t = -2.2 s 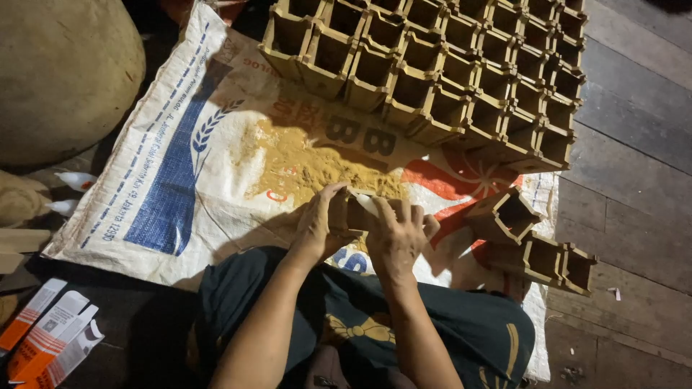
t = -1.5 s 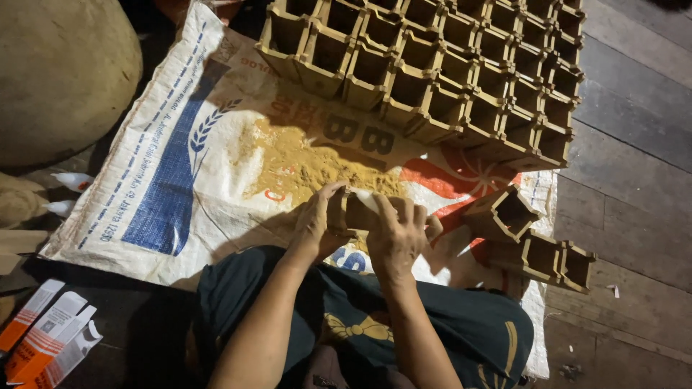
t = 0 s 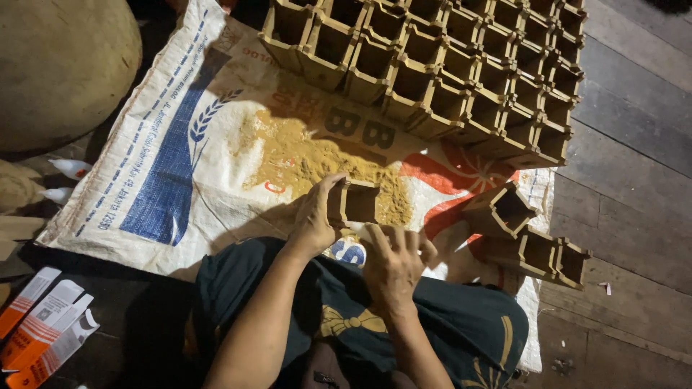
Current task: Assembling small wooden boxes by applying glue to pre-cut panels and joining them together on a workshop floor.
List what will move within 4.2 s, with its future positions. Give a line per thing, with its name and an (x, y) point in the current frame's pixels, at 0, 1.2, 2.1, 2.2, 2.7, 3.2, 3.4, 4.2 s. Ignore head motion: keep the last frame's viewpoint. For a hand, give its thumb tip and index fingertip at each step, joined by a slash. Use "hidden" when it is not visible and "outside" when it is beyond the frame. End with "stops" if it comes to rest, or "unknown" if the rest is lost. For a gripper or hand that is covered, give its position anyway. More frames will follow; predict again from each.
small wooden box: (355, 203) (319, 182) (336, 194) (340, 197) (362, 207) (352, 213) (354, 218) (453, 174)
small white glue bottle: (367, 233) (426, 237) stops
left hand: (352, 234)/(345, 175) (269, 174)/(279, 158) (345, 214)/(324, 177) (350, 212)/(334, 179) (353, 225)/(319, 166) (305, 177)/(303, 170) (300, 176)/(293, 164) (308, 170)/(298, 166)
right hand: (362, 236)/(367, 227) (417, 241)/(445, 225) (385, 221)/(387, 210) (354, 214)/(361, 202) (377, 208)/(377, 211) (361, 214)/(367, 216) (359, 227)/(371, 234) (447, 197)/(445, 194)

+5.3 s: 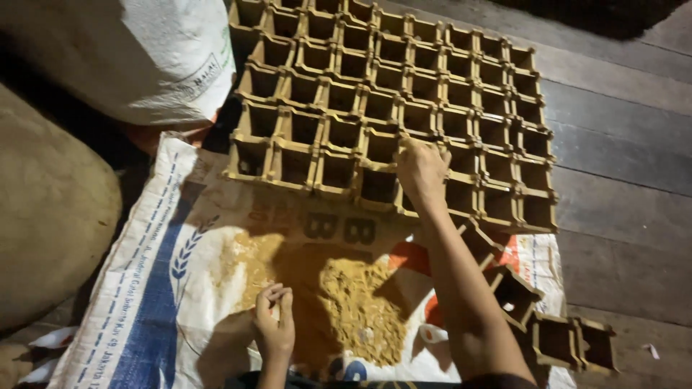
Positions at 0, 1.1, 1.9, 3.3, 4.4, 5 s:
small wooden box: (477, 243) (477, 243) (464, 249) (396, 127) (383, 144) (378, 142)
small wooden box: (382, 148) (355, 152) (206, 273) stops
right hand: (402, 154)/(398, 144) (373, 128)/(382, 128) (467, 229)/(482, 234) (413, 105)/(406, 98) (393, 138)/(404, 124) (372, 155)/(375, 147)

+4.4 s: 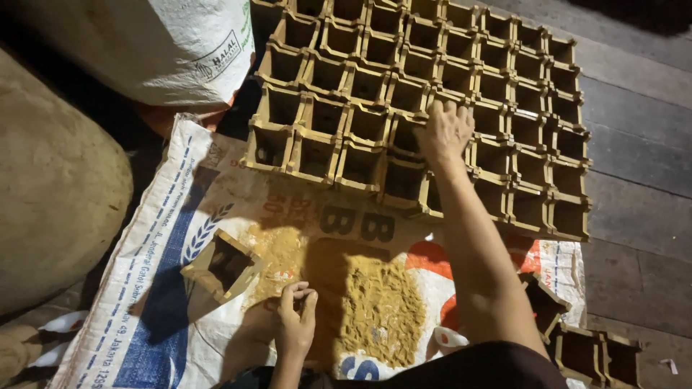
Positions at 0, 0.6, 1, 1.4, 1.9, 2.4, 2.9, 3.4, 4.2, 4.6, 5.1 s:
small wooden box: (409, 136) (405, 134) (409, 132) (437, 148) (431, 144) (414, 127) (412, 139) stops
small wooden box: (222, 267) (222, 267) (222, 267) (222, 267) (222, 267) (222, 267) (222, 267) (222, 267) (277, 293) (310, 319) (332, 315)
left hand: (312, 294)/(308, 286) (312, 293)/(308, 285) (312, 294)/(309, 286) (314, 296)/(310, 287) (314, 293)/(311, 286) (313, 292)/(311, 285) (316, 294)/(311, 285) (275, 304)/(264, 296) (274, 307)/(267, 309) (300, 342)/(275, 324) (315, 334)/(305, 321)
right hand: (420, 131)/(432, 115) (397, 148)/(401, 139) (414, 138)/(412, 154) (444, 189)/(444, 191) (442, 169)/(433, 162) (423, 146)/(414, 141) (419, 199)/(407, 173) (376, 384)/(376, 372) (365, 346)/(385, 309) (387, 319)/(387, 307) (357, 343)/(365, 331)

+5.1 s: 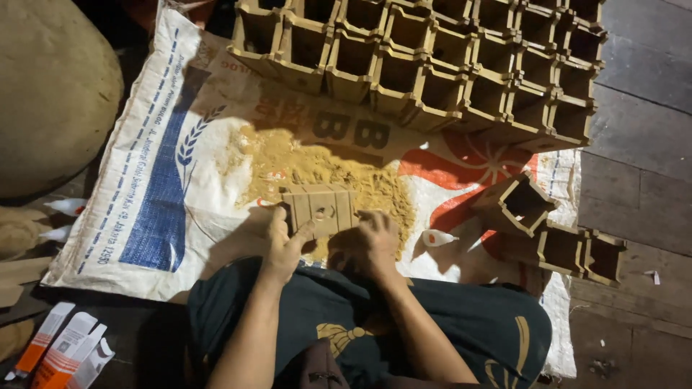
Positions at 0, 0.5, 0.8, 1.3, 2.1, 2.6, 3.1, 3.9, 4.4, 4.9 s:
small wooden box: (321, 212) (350, 230) (346, 228) (344, 224) (343, 224) (340, 224) (337, 221) (338, 222) (311, 210) (332, 222)
left hand: (303, 226)/(295, 216) (319, 237)/(320, 232) (325, 239)/(314, 241) (331, 239)/(320, 242) (332, 241)/(320, 242) (331, 243)/(319, 243) (325, 234)/(318, 232) (334, 236)/(327, 233) (297, 214)/(292, 211) (330, 235)/(318, 228)
right hand: (346, 244)/(354, 231) (389, 209)/(386, 216) (396, 214)/(396, 211) (375, 225)/(387, 214) (376, 217)/(379, 214) (369, 221)/(379, 213) (368, 226)/(369, 228) (355, 233)/(374, 215) (346, 233)/(351, 209) (372, 216)/(374, 210)

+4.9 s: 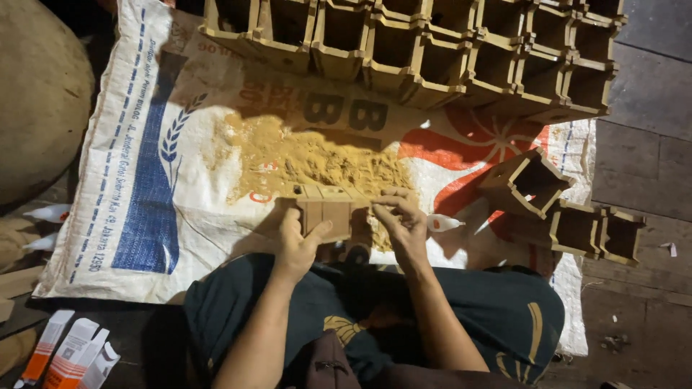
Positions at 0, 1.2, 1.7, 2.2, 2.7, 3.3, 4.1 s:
right hand: (370, 205)/(371, 199) (353, 208)/(374, 202) (362, 208)/(373, 201) (373, 206)/(376, 195) (382, 204)/(385, 209) (324, 230)/(331, 196) (313, 236)/(315, 201)

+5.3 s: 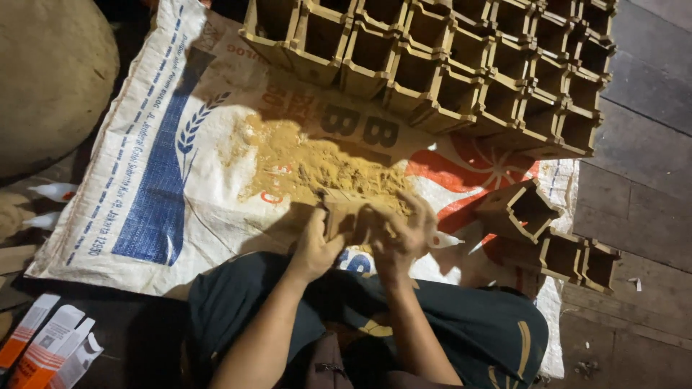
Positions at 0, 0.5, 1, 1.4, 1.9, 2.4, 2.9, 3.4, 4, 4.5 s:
left hand: (345, 238)/(342, 213) (344, 236)/(342, 200) (350, 236)/(338, 194) (353, 243)/(346, 200) (350, 242)/(351, 217) (348, 241)/(349, 214) (349, 241)/(345, 210) (346, 232)/(331, 202) (352, 238)/(340, 206) (354, 244)/(343, 211)
right hand: (367, 210)/(372, 209) (331, 229)/(333, 197) (325, 238)/(324, 202) (336, 242)/(334, 201) (358, 223)/(353, 206) (353, 206)/(354, 200) (379, 195)/(378, 187) (387, 221)/(386, 221) (386, 224)/(401, 205) (374, 227)/(385, 210)

